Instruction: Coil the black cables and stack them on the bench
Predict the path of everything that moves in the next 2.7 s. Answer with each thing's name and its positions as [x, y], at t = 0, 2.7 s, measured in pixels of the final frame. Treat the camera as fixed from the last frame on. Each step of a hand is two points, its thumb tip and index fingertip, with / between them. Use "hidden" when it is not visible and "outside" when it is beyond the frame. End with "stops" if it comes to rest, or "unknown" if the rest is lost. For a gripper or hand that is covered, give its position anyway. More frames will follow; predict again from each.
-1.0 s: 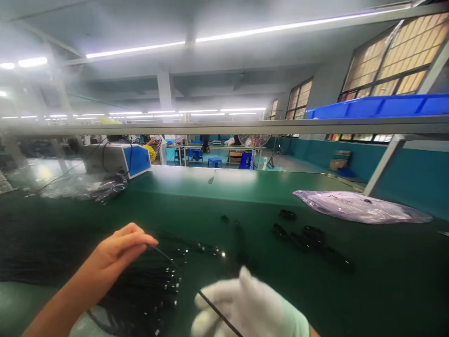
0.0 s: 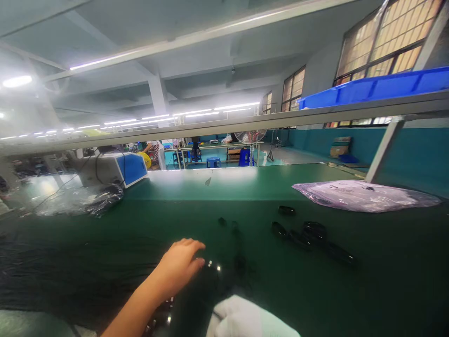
right hand: [210, 322]/outside [233, 286]/[217, 280]

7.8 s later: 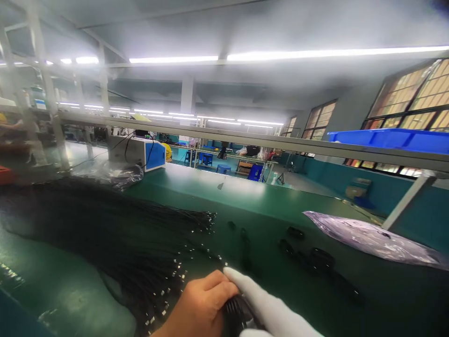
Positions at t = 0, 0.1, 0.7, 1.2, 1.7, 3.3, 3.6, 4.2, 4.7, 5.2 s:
black cable: [236, 314] [238, 312] [240, 308] [235, 309] [245, 300] [255, 287] [235, 297] [259, 295] [248, 300] [238, 293]
left hand: [221, 299]/[243, 303] [223, 298]/[242, 303] [227, 290]/[229, 281] [224, 291]/[228, 287] [212, 293]/[213, 292] [220, 318]/[235, 307] [232, 324]/[245, 284] [241, 282]/[237, 283] [232, 285]/[251, 285] [224, 271]/[231, 271]

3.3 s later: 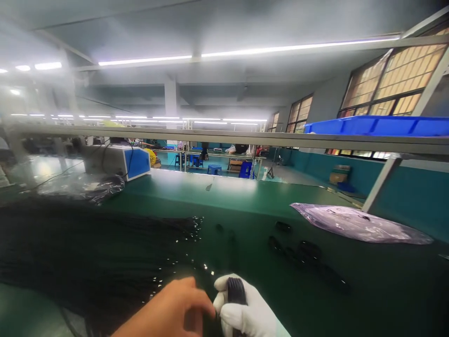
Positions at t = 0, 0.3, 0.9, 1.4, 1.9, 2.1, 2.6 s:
black cable: [236, 300] [218, 312] [240, 309] [229, 316] [219, 308] [222, 301] [215, 302]
left hand: outside/[216, 326] outside/[228, 296] [221, 295]/[218, 297] [212, 300]/[232, 297] [205, 284]/[213, 283] [212, 283]/[219, 273] [202, 296]/[220, 283]
right hand: [225, 315]/[216, 289] [210, 329]/[207, 282] [236, 313]/[220, 296] [233, 294]/[213, 301] [220, 295]/[204, 293] [224, 279]/[208, 291] [218, 323]/[207, 293]

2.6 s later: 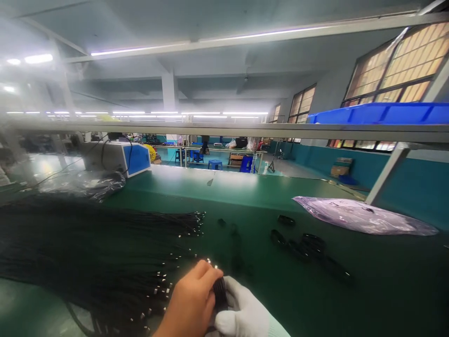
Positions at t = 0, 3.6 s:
left hand: [206, 291]/[224, 278] [160, 248]/[171, 252]
right hand: [223, 320]/[211, 289] [222, 267]/[198, 286]

